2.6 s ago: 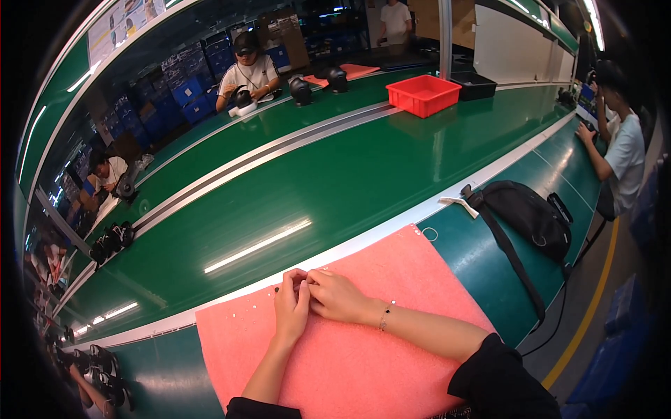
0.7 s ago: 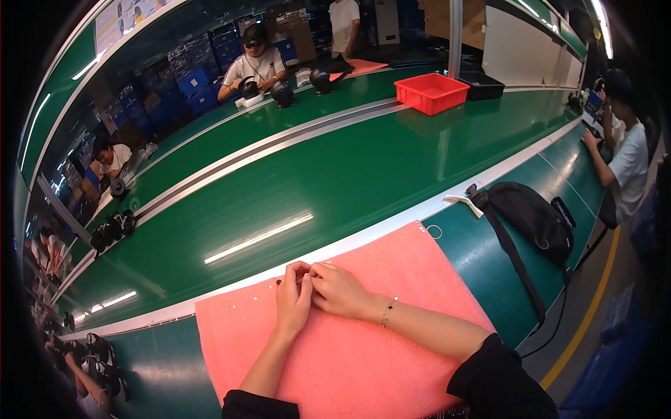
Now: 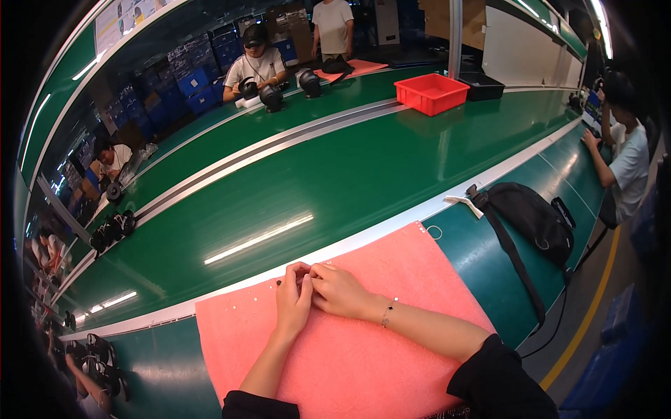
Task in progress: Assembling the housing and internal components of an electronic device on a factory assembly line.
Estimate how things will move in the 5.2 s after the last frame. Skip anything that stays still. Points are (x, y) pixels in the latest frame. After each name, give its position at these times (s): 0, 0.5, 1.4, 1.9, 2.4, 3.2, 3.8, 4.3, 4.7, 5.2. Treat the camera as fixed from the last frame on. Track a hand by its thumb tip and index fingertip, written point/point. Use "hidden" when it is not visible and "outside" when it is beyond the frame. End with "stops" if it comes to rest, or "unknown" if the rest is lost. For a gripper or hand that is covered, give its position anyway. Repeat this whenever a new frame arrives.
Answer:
right hand: (313, 295)/(311, 286) (315, 295)/(312, 286) (319, 293)/(317, 285) (319, 292)/(315, 283) (319, 294)/(315, 284) (319, 292)/(318, 284) (318, 290)/(315, 282) (321, 286)/(315, 282) stops

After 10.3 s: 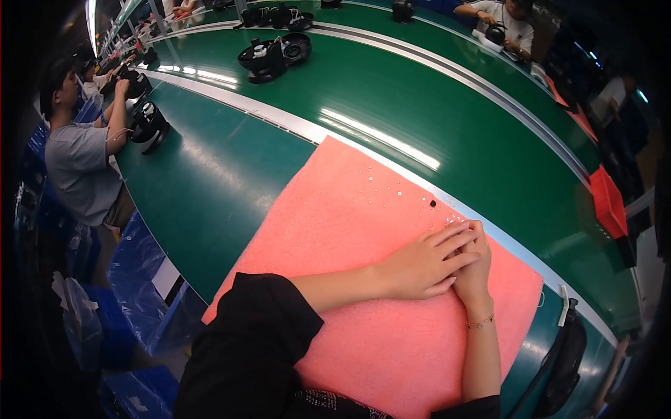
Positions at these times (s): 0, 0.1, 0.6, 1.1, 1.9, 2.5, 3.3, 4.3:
black round device housing with wired cover: (269, 58) (269, 58) (269, 58) (269, 58) (269, 58) (269, 58) (269, 58) (402, 90)

